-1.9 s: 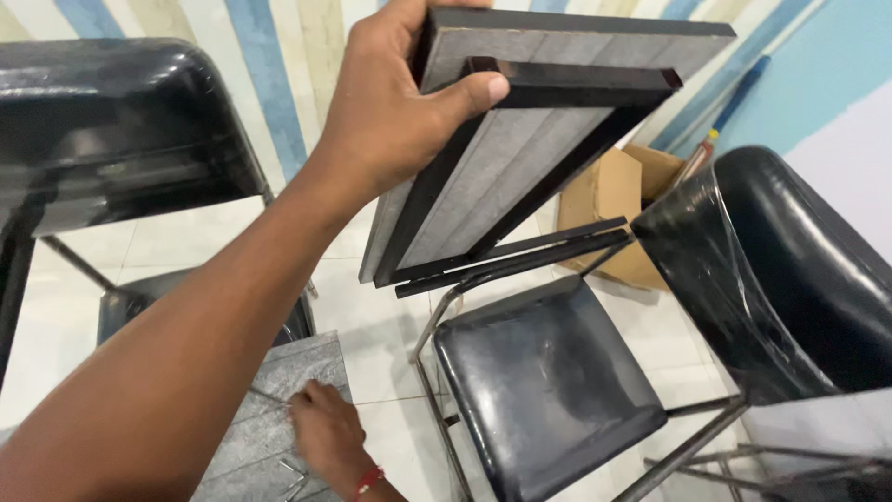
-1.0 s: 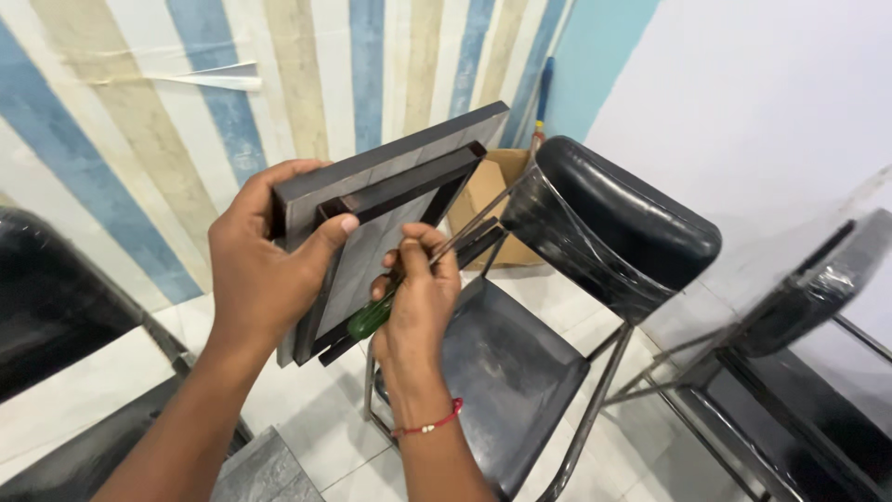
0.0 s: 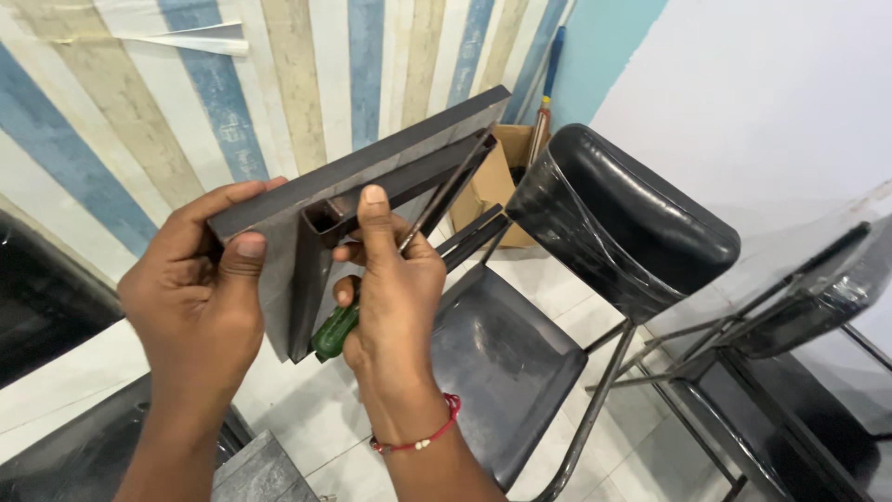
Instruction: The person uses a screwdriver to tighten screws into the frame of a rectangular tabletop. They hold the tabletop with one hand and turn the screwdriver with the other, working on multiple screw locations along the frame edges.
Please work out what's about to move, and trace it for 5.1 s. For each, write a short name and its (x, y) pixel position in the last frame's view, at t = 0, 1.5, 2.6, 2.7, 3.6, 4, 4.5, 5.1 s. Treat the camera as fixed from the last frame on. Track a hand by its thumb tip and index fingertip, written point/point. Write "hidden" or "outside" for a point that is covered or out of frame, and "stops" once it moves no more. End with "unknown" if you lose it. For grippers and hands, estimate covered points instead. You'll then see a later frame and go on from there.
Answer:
gray tabletop with black metal frame: (351, 230) (305, 266) (443, 328) (439, 340) (517, 475) (492, 478) (463, 455) (474, 469)
green-handled screwdriver: (400, 252) (415, 224) (530, 348) (552, 379) outside outside outside outside
left hand: (265, 220)/(255, 184) (171, 323)/(167, 298) (346, 410)/(334, 370) (373, 450)/(370, 398) outside outside outside outside
right hand: (373, 192)/(357, 222) (379, 173)/(377, 204) (492, 312)/(493, 340) (514, 345)/(516, 373) outside outside outside outside

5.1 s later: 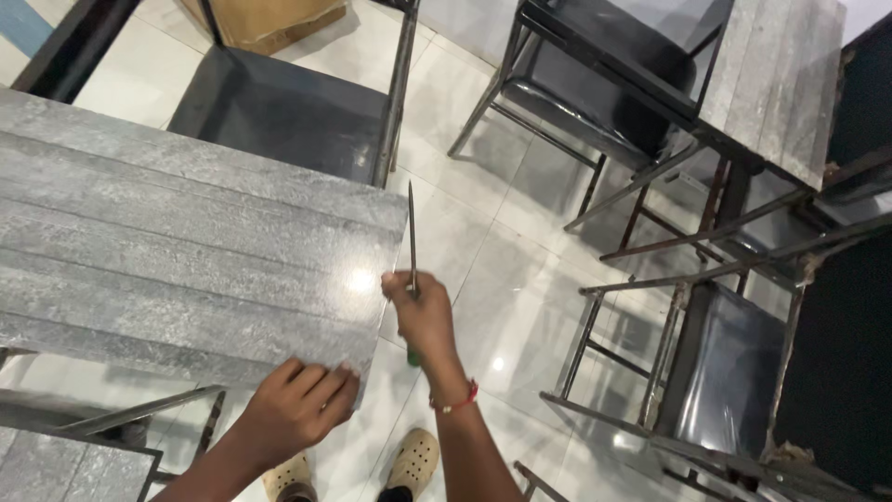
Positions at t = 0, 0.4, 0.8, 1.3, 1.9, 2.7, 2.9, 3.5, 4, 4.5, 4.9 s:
gray tabletop with black metal frame: (146, 244) (141, 254) (138, 273) (128, 272) (92, 277) (149, 271) (159, 274) (148, 255) (153, 265) (111, 193) outside
green-handled screwdriver: (414, 279) (402, 336) (388, 355) (396, 345) (406, 300) (414, 237) (414, 227) (418, 237) (406, 319) (385, 215) (180, 66)
left hand: (348, 394)/(350, 374) (306, 443)/(323, 410) (286, 470)/(291, 441) (289, 476)/(289, 445) (290, 265)/(270, 211) (304, 218)/(271, 179) (307, 210)/(270, 176) (376, 276)/(332, 234) (374, 293)/(339, 252) (335, 383)/(290, 277) outside
right hand: (387, 273)/(390, 283) (374, 325)/(373, 344) (362, 347)/(369, 357) (370, 331)/(370, 345) (384, 294)/(384, 313) (392, 234)/(393, 253) (391, 221)/(395, 244) (398, 234)/(392, 254) (405, 286)/(400, 303) (385, 194)/(379, 231) (168, 9)/(151, 71)

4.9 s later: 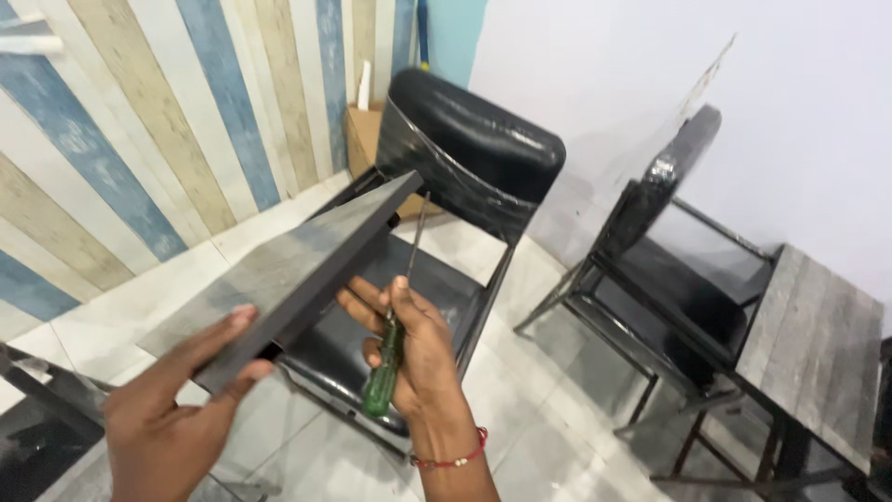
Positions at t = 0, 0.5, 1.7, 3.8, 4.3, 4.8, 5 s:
gray tabletop with black metal frame: (286, 279) (126, 158) (48, 112) hidden hidden hidden (120, 153)
green-handled screwdriver: (400, 304) (244, 185) (146, 103) (181, 198) (169, 210) (158, 208) (136, 208)
left hand: (269, 364)/(239, 314) outside/(38, 135) outside unknown
right hand: (405, 278)/(386, 304) (258, 140)/(234, 169) (135, 70)/(122, 103) (116, 220)/(124, 210) (103, 225)/(116, 218) (101, 224)/(112, 218) (93, 220)/(101, 215)

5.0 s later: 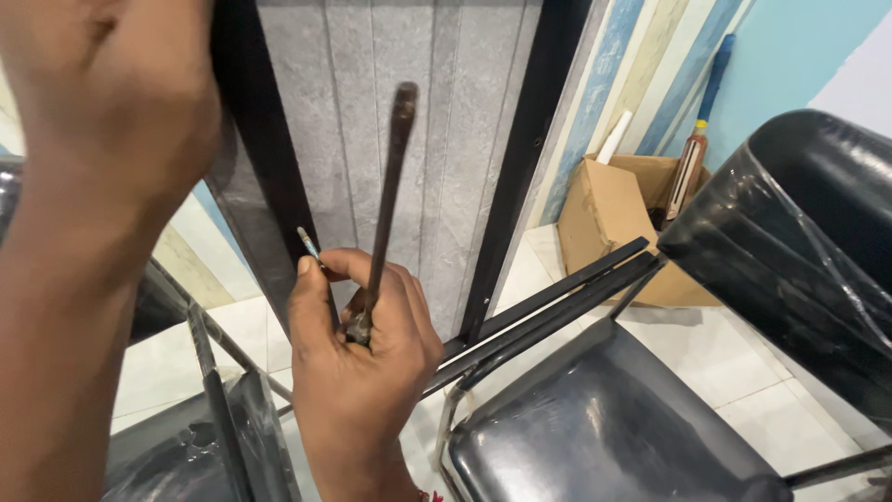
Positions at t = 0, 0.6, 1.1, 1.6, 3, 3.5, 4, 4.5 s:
gray tabletop with black metal frame: (390, 153) (351, 87) (324, 89) (290, 83) (318, 85) (304, 77) (288, 66) (279, 72)
green-handled screwdriver: (378, 258) (358, 241) (346, 264) (322, 249) (335, 242) (308, 246) (323, 279) (335, 239)
small silver screw: (309, 245) (278, 242) hidden hidden hidden hidden (255, 252) hidden
left hand: (179, 20)/(186, 8) outside outside outside outside outside outside outside
right hand: (307, 265)/(323, 259) (277, 257)/(296, 257) (266, 253)/(300, 260) (266, 242)/(300, 293) (226, 240)/(281, 277) (260, 235)/(280, 273) (223, 258)/(283, 248) (254, 240)/(301, 293)

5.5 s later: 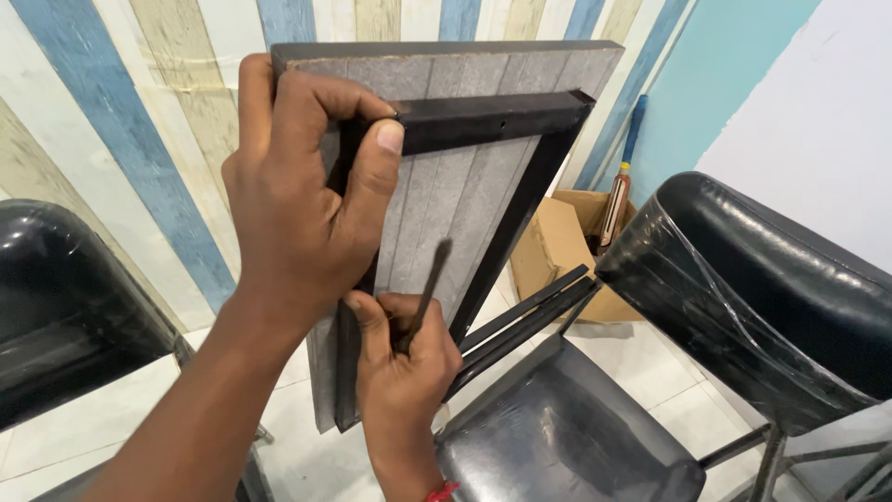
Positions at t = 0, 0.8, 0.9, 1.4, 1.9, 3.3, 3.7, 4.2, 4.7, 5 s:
gray tabletop with black metal frame: (446, 212) (443, 211) (443, 211) (440, 209) (432, 198) (417, 208) (422, 210) (423, 208) (429, 205) (420, 203)
green-handled screwdriver: (421, 307) (368, 330) (371, 330) (422, 293) (369, 317) (409, 322) (381, 344) (396, 319) (417, 333) (416, 343)
small silver screw: hidden (365, 302) (368, 303) hidden hidden hidden (360, 315) (365, 317) (369, 321) (373, 317)
left hand: (388, 131)/(366, 129) (385, 121)/(361, 121) (386, 125)/(362, 123) (415, 147)/(367, 128) (397, 161)/(257, 34) (395, 178)/(276, 62) (396, 179)/(280, 64) (402, 178)/(284, 66) (335, 178)/(316, 130) (305, 206)/(294, 172)
right hand: (353, 297)/(379, 307) (353, 308)/(374, 307) (365, 306)/(373, 311) (375, 295)/(370, 324) (359, 308)/(361, 321) (361, 316)/(359, 327) (351, 326)/(362, 326) (362, 325)/(356, 339) (360, 326)/(367, 330) (368, 321)/(378, 321)

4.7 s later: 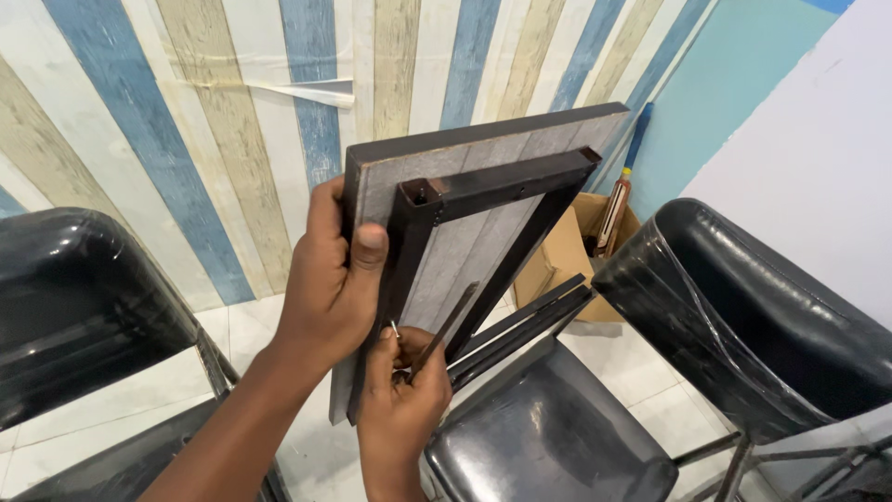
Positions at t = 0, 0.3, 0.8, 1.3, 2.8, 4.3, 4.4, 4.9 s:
gray tabletop with black metal frame: (463, 251) (454, 246) (413, 247) (414, 235) (489, 334) (499, 265) (504, 261) (484, 265)
green-handled screwdriver: (435, 342) (434, 351) (429, 357) (440, 366) (444, 482) (449, 441) stops
small silver screw: (394, 329) (399, 326) (400, 332) (416, 345) hidden hidden hidden hidden
left hand: (393, 232)/(371, 178) (362, 246)/(349, 210) (370, 252)/(351, 213) (385, 268)/(358, 226) outside/(488, 341) (436, 446)/(487, 334) (454, 436)/(483, 345) (442, 421)/(489, 317)
right hand: (387, 333)/(392, 336) (394, 329)/(402, 330) (400, 339)/(405, 338) (423, 351)/(423, 343) (489, 447)/(486, 421) (488, 420)/(468, 392) (488, 419)/(462, 395) (497, 413)/(482, 388)

